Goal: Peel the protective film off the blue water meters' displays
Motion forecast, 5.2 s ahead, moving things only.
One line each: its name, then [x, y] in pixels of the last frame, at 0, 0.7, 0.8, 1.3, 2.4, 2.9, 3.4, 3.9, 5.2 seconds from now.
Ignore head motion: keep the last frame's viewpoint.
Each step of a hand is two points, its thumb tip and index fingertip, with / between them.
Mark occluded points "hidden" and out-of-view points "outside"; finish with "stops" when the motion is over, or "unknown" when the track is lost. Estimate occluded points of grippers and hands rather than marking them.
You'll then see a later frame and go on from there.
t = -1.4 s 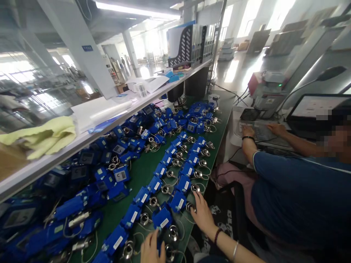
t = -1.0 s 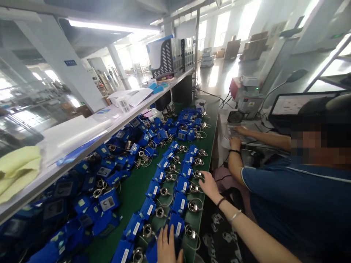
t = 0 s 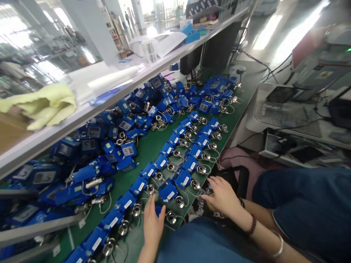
blue water meter: [161, 212] [164, 217] [163, 218] [159, 222] stops
blue water meter: [168, 192] [168, 192] [168, 192] [168, 192] [168, 196] [216, 118] [223, 116] [220, 110] hidden
grey display faceplate sticker: [215, 166] [191, 195] [181, 206] [141, 260] hidden hidden hidden hidden hidden
left hand: [161, 208]/[153, 197] [146, 231]/[152, 230] [148, 232]/[151, 229] outside unknown
right hand: [205, 195]/[205, 188] [184, 201]/[185, 201] [171, 214]/[175, 214] outside [176, 206]/[174, 201] [215, 132]/[215, 130] [226, 121]/[227, 121] [183, 154]/[178, 151] outside

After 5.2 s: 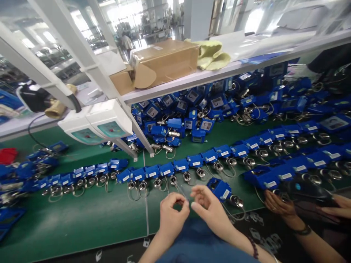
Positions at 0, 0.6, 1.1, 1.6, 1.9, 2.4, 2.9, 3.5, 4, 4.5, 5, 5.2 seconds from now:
blue water meter: [221, 191] [221, 191] [221, 191] [222, 190] [235, 202] [170, 216] [115, 229] [117, 244] [129, 252] [127, 253] [129, 246] [121, 241]
grey display faceplate sticker: hidden [176, 201] [189, 205] [264, 181] [242, 166] [167, 178] [111, 218] [114, 184] [111, 199] [112, 196] [119, 234] outside
white sticker backing film: hidden [175, 210] [160, 224] [160, 224] [160, 224] hidden hidden hidden hidden hidden hidden hidden
left hand: [185, 201]/[187, 206] [164, 221]/[164, 226] [191, 209]/[190, 214] [218, 180]/[220, 186] [237, 206]/[225, 187] [166, 244]/[145, 207] [110, 251]/[91, 221] outside/[82, 238] outside/[95, 243] outside/[95, 245] outside/[92, 241] outside/[86, 239]
right hand: [190, 199]/[193, 190] [182, 194]/[185, 202] [193, 229]/[188, 214] [271, 184]/[269, 188] [252, 187]/[243, 173] [168, 209]/[171, 182] [100, 262]/[106, 212] [106, 247]/[118, 189] outside/[119, 203] [112, 262]/[122, 198] [122, 248]/[116, 237] [122, 250]/[123, 230]

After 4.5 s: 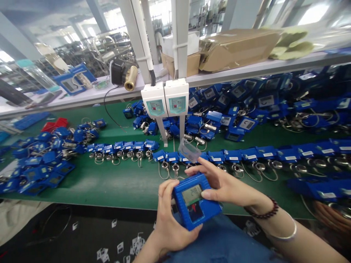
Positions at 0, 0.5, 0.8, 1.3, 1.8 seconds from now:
blue water meter: [197, 200] [195, 197] [185, 191] [187, 193] [189, 194]
grey display faceplate sticker: [190, 151] [213, 173] [204, 197] [192, 195] [192, 196]
left hand: [195, 220]/[177, 184] [195, 215]/[174, 180] [190, 209]/[169, 177] stops
right hand: [205, 193]/[191, 157] [219, 183]/[211, 175] [212, 188]/[203, 177] [202, 189]/[197, 188] [204, 191]/[198, 188]

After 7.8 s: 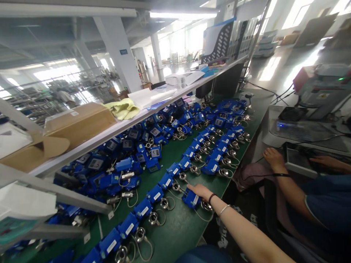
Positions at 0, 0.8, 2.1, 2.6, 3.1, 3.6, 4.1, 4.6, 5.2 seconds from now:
blue water meter: [192, 199] [179, 218] hidden hidden [178, 214] [155, 233] [168, 226] stops
grey display faceplate sticker: hidden hidden hidden hidden hidden [189, 221] [162, 236] [158, 250] [164, 238]
right hand: [188, 185]/[192, 191] [183, 214]/[187, 208] [221, 185]/[223, 189] [263, 167]/[265, 164] [236, 183]/[238, 188] [184, 222]/[184, 216] [158, 241]/[163, 241] [155, 257]/[162, 255] [159, 241]/[165, 238]

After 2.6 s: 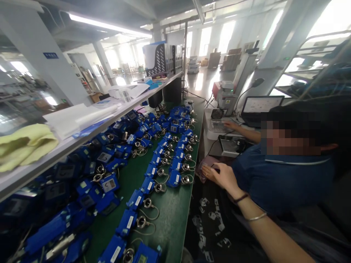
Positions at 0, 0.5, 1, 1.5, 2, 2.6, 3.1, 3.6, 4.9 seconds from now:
grey display faceplate sticker: hidden hidden outside outside outside outside outside outside [162, 237]
right hand: [212, 170]/[212, 166] [197, 193]/[200, 197] outside outside outside outside outside outside [166, 238]/[168, 237]

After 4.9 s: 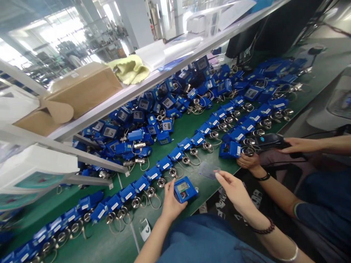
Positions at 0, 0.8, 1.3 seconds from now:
blue water meter: [185, 190] [125, 262] outside
grey display faceplate sticker: [209, 172] [147, 249] [143, 255]
left hand: [184, 202]/[176, 179] outside/[110, 250] outside/[111, 257]
right hand: [215, 173]/[213, 175] [152, 242]/[154, 240] [150, 246]/[151, 246]

